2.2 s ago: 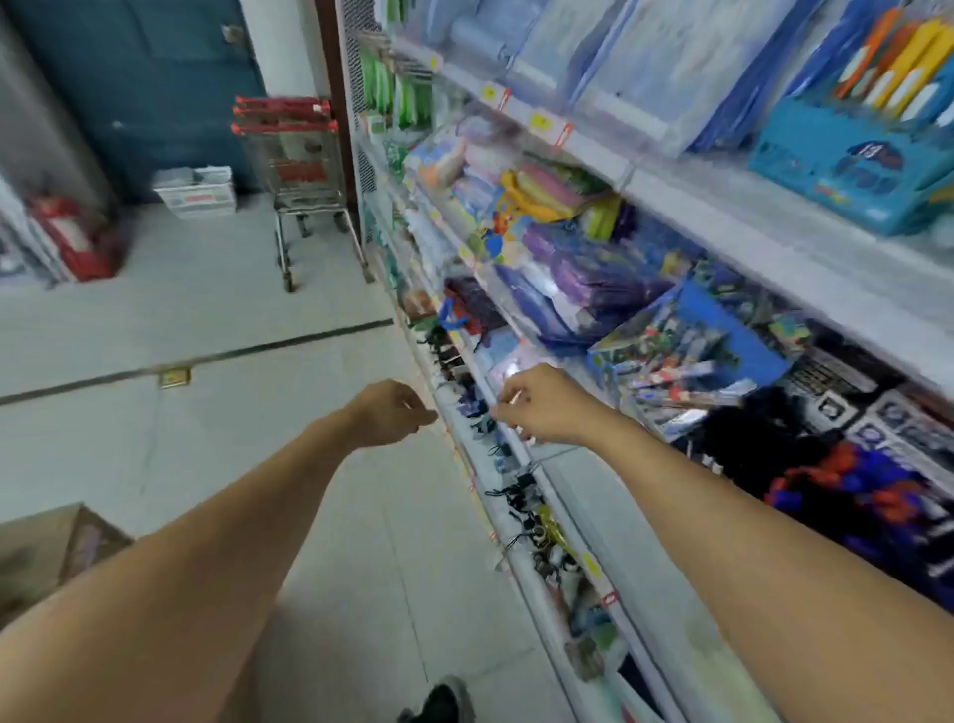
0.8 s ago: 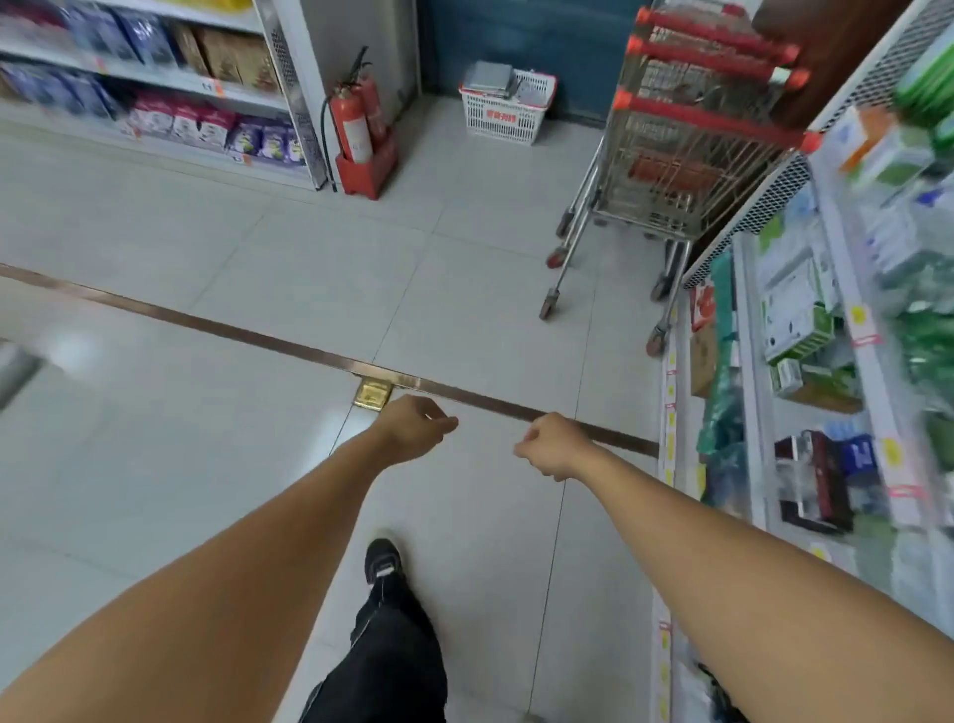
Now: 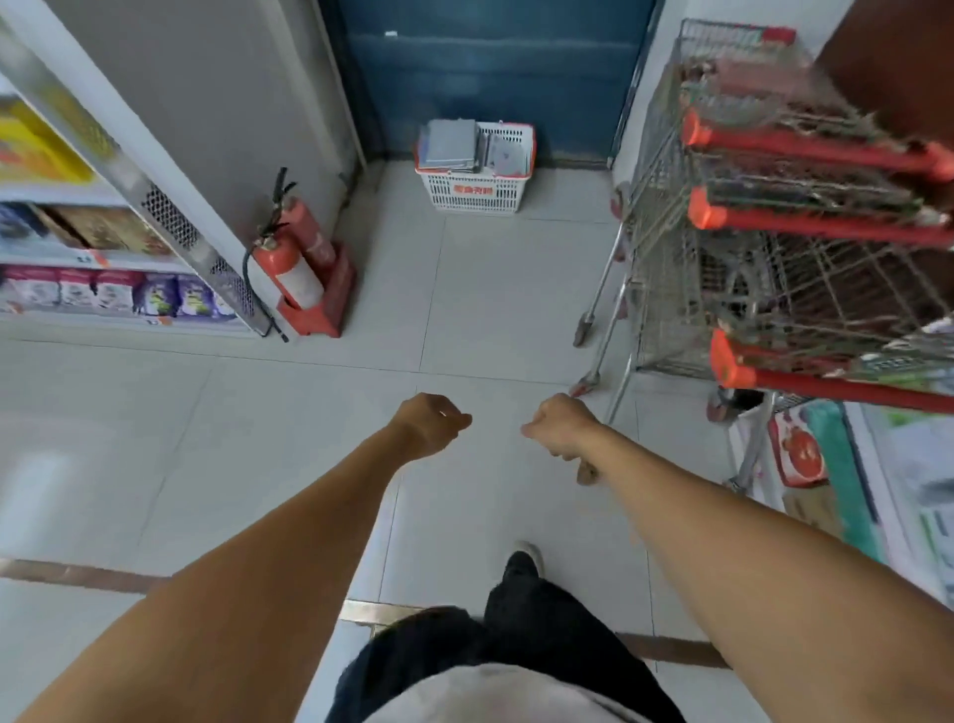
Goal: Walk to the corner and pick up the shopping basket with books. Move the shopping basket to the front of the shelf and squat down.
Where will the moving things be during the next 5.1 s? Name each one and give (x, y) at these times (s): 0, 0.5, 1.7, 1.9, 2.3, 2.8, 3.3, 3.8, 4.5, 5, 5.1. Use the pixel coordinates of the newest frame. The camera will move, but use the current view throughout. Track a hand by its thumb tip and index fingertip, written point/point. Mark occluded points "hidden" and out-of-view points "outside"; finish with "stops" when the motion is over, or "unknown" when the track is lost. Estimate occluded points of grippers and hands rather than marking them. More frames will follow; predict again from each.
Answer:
white shopping basket with orange handles: (475, 171) (475, 171) (478, 168) (478, 170) (476, 167) (493, 144) (484, 230) (422, 461) outside outside outside
left hand: (470, 416)/(463, 425) (427, 186)/(426, 199) (440, 138)/(428, 156) (439, 136)/(430, 151) unknown
right hand: (525, 429)/(539, 440) (486, 183)/(491, 187) (510, 138)/(524, 152) (514, 142)/(525, 155) (522, 132)/(530, 140) (527, 126)/(530, 145) (465, 261)/(452, 278) (327, 504)/(304, 503) outside outside unknown

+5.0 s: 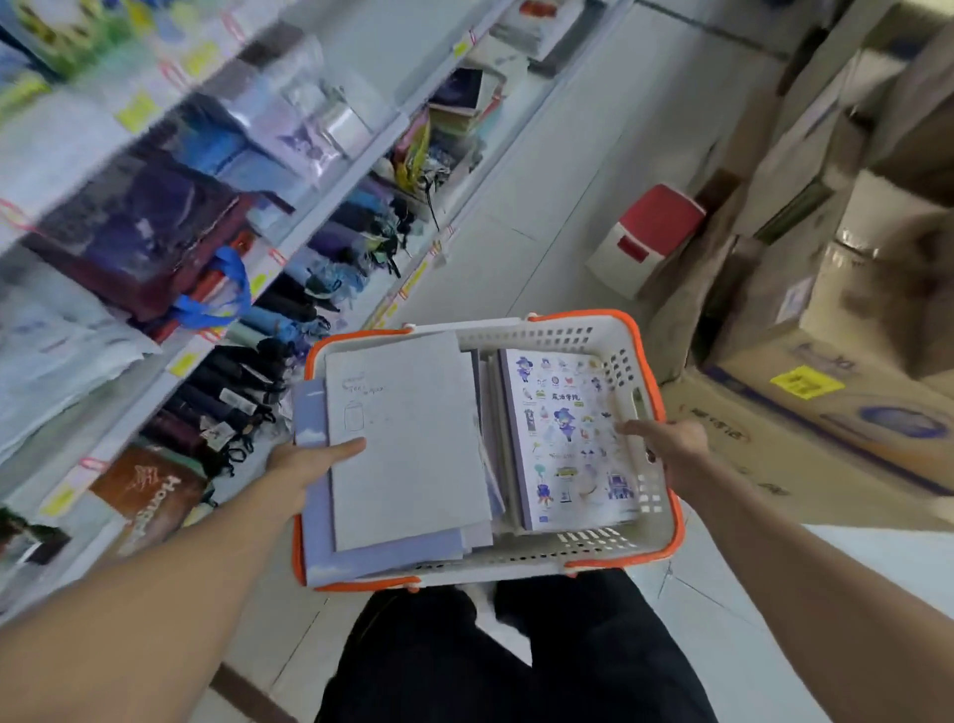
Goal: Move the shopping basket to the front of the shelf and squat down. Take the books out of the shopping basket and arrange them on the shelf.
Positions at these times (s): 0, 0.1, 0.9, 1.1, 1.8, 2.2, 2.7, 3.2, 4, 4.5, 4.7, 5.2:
white shopping basket with orange handles: (489, 450) (494, 399) (546, 144) (540, 134) (527, 143) (537, 168) (531, 211) (508, 220) (518, 223) stops
white notebook with purple wizard cartoons: (568, 438) (568, 438) (568, 438) (568, 438) (568, 438) (568, 438) (568, 438) (568, 438) (531, 179) (546, 170) (525, 169) (501, 182)
pink bunny notebook: hidden hidden hidden hidden hidden hidden hidden hidden hidden (579, 125) (579, 125) (548, 166)
left hand: (367, 445)/(333, 451) (381, 377)/(348, 395) (471, 103)/(446, 143) (477, 98)/(460, 129) (483, 125)/(479, 190) (515, 159)/(517, 195) (507, 221)/(513, 239) (493, 214)/(486, 256) (524, 181)/(512, 186) (534, 154)/(527, 167) (511, 160)/(513, 165) (493, 170)/(488, 179)
right hand: (615, 432)/(638, 437) (619, 365)/(643, 365) (619, 55)/(638, 52) (604, 40)/(621, 35) (557, 39)/(568, 33) (553, 86)/(558, 86) (548, 142)/(555, 136) (534, 154)/(542, 155) (517, 184)/(506, 196) (520, 166)/(519, 167) (512, 157)/(496, 145) (525, 184)/(514, 195)

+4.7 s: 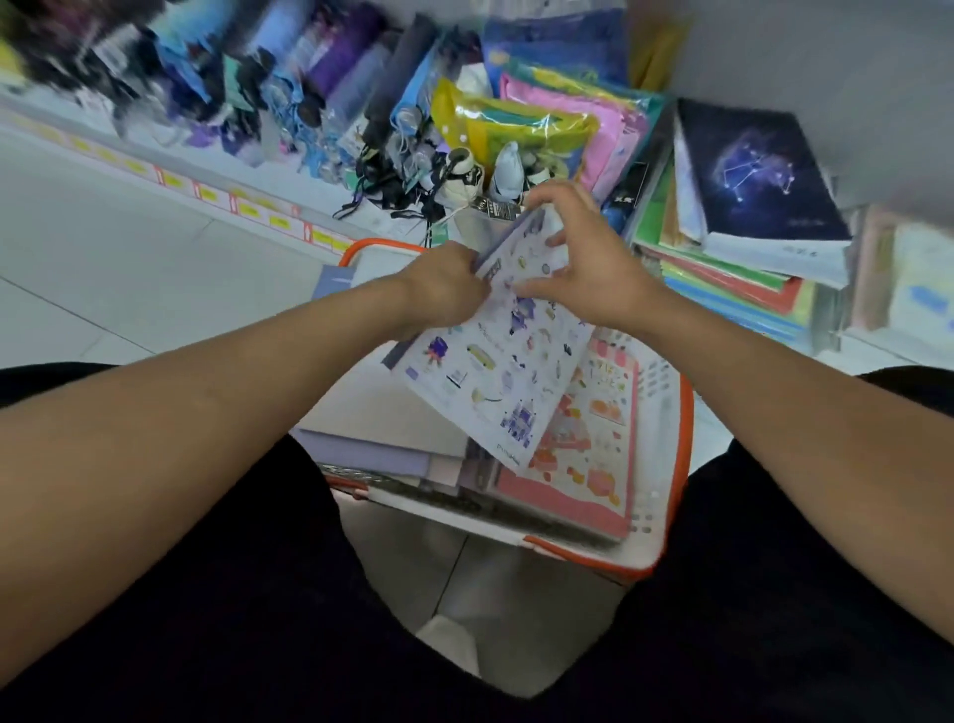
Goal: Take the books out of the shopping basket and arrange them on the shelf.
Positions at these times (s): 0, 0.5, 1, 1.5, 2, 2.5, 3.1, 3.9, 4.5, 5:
white notebook with purple wizard cartoons: (499, 340) (417, 266) (420, 266) (496, 176) outside outside hidden hidden hidden hidden
pink bunny notebook: (578, 440) (570, 429) (574, 422) (477, 308) (375, 122) hidden outside outside hidden hidden
plain white notebook with small doodle: (388, 402) (388, 402) (388, 402) (388, 402) (388, 402) (388, 402) (388, 402) (388, 402) (385, 345) (387, 349)
lavender cloud notebook: (358, 452) (358, 452) (358, 452) (358, 452) (358, 452) (358, 452) (358, 452) (358, 452) (358, 452) (275, 405)
left hand: (494, 282)/(488, 296) (411, 215)/(402, 222) (423, 221)/(419, 225) (481, 188)/(487, 229) (364, 187)/(382, 157) outside outside outside (373, 290)/(336, 293) (357, 316)/(335, 316)
right hand: (513, 287)/(520, 223) (549, 400)/(515, 380) (566, 381)/(554, 375) (478, 265)/(476, 242) (468, 145)/(523, 143) outside outside outside (442, 352)/(474, 353) (447, 343)/(471, 348)

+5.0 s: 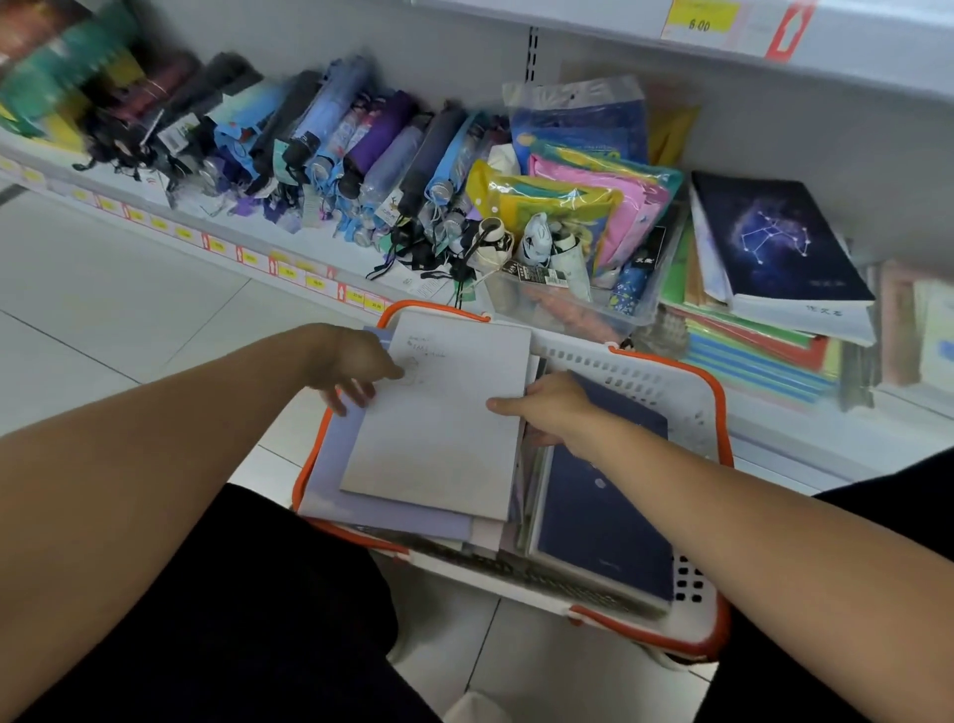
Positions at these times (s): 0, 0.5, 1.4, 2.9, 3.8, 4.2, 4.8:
plain white notebook with small doodle: (440, 414) (507, 404) (548, 381) (520, 212) outside outside outside
lavender cloud notebook: (328, 470) (382, 438) (475, 457) (521, 322) hidden hidden hidden
left hand: (402, 378)/(378, 377) (391, 385)/(375, 373) (418, 391)/(402, 404) (470, 214)/(484, 184) outside outside outside
right hand: (487, 403)/(508, 407) (554, 388)/(560, 390) (590, 385)/(580, 380) (591, 191)/(578, 160) (578, 24)/outside outside outside

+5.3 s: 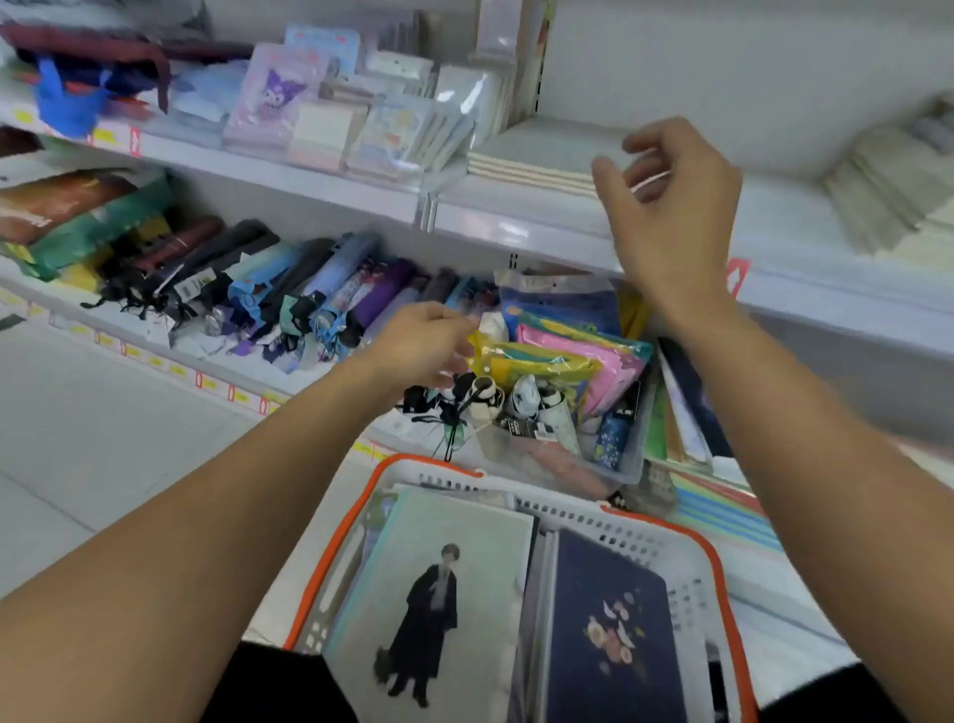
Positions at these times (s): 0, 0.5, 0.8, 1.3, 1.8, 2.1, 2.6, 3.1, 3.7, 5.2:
mint notebook with black-coated figure: (432, 619) (432, 619) (432, 619) (427, 626) (458, 624) (488, 519) (497, 490) (481, 497) (470, 527) (520, 233)
navy floral notebook: (614, 634) (614, 634) (651, 691) (615, 697) (615, 697) (615, 697) (620, 696) (561, 679) (537, 643) (508, 346)
left hand: (475, 316)/(474, 331) (506, 524)/(474, 531) (508, 506)/(482, 508) (426, 568)/(390, 547) (432, 565)/(404, 557) (460, 490)/(471, 489) (470, 437)/(472, 457) (457, 444)/(460, 472) (456, 473)/(457, 483) (417, 253)/(435, 268)
right hand: (604, 159)/(627, 158) (536, 612)/(595, 562) (596, 566)/(598, 554) (491, 560)/(509, 564) (532, 580)/(529, 572) (566, 510)/(556, 523) (544, 608)/(576, 579) (534, 552)/(525, 537) (557, 589)/(565, 585) (575, 242)/(565, 224)

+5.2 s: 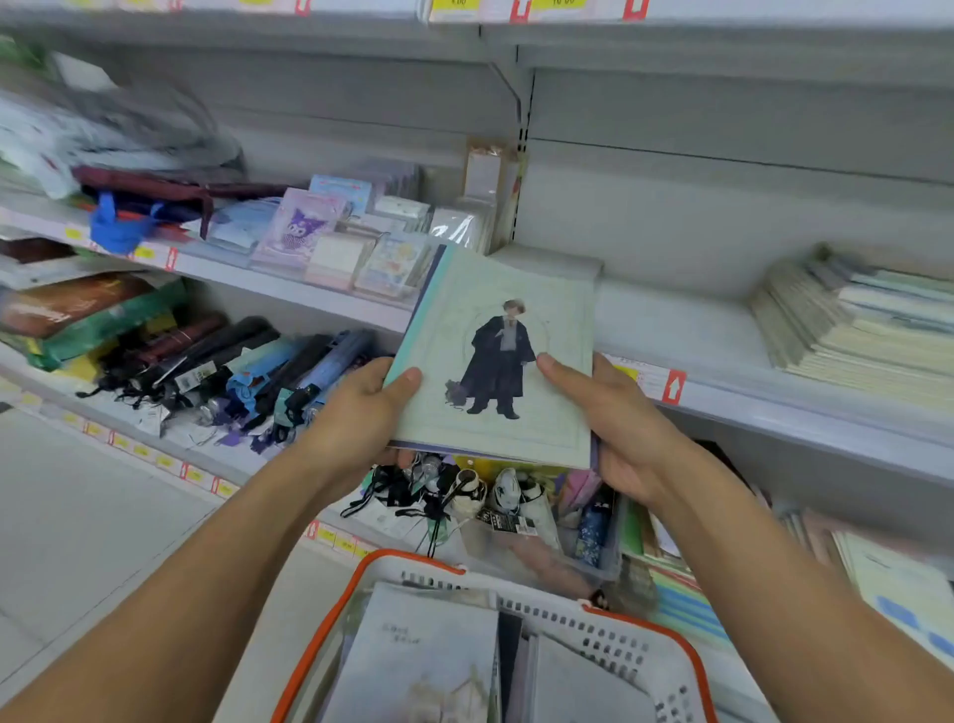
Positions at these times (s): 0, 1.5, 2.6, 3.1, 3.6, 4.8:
mint notebook with black-coated figure: (496, 358) (521, 265) (541, 265) (546, 265) (518, 272) hidden
pale watercolor building notebook: (420, 663) (420, 663) (420, 663) (420, 663) (420, 663) (419, 554)
left hand: (414, 370)/(428, 380) (415, 371)/(421, 378) (421, 371)/(426, 380) (403, 385)/(412, 391) (432, 387)/(437, 397) (418, 516)/(407, 517)
right hand: (539, 365)/(532, 349) (524, 285)/(560, 296) (454, 289)/(459, 285) (466, 293)/(461, 278) (520, 294)/(526, 262) (506, 562)/(501, 595)

